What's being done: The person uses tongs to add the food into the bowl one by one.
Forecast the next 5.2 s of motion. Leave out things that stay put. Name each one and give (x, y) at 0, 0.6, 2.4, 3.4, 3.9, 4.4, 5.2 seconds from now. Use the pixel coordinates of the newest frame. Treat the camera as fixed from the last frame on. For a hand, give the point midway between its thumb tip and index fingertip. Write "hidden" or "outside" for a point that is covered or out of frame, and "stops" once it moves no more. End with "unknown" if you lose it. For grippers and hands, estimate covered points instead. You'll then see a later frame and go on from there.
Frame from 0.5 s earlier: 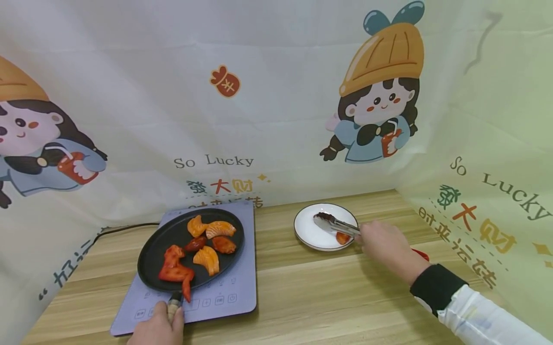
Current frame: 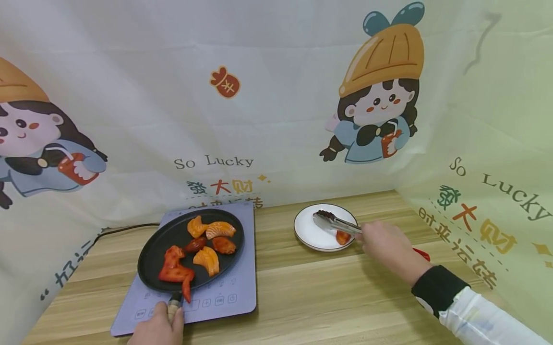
metal tongs with red handle: (353, 230) (336, 216) (209, 226) (203, 240) (201, 235) (217, 237) (267, 253)
small dark red food piece: (326, 215) (306, 200) (184, 214) (179, 230) hidden hidden (176, 237)
right hand: (348, 236) (332, 225) (218, 235) (214, 245) (216, 246) (228, 241) (273, 256)

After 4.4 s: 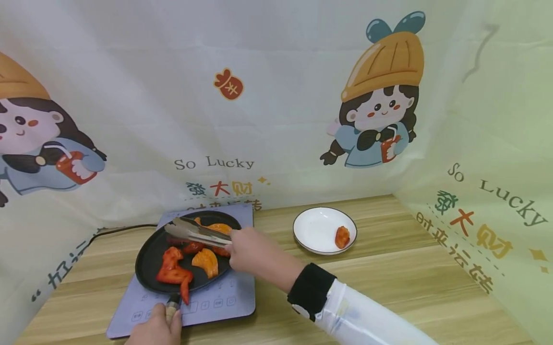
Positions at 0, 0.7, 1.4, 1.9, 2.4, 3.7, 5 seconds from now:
metal tongs with red handle: (217, 239) (267, 255) (338, 235) (377, 225) (384, 226) (360, 228) (355, 246)
small orange-red chicken wing piece: (342, 237) (342, 237) (342, 237) (342, 237) (342, 237) (326, 230) (328, 230)
right hand: (228, 243) (273, 258) (333, 239) (373, 231) (382, 229) (361, 231) (352, 255)

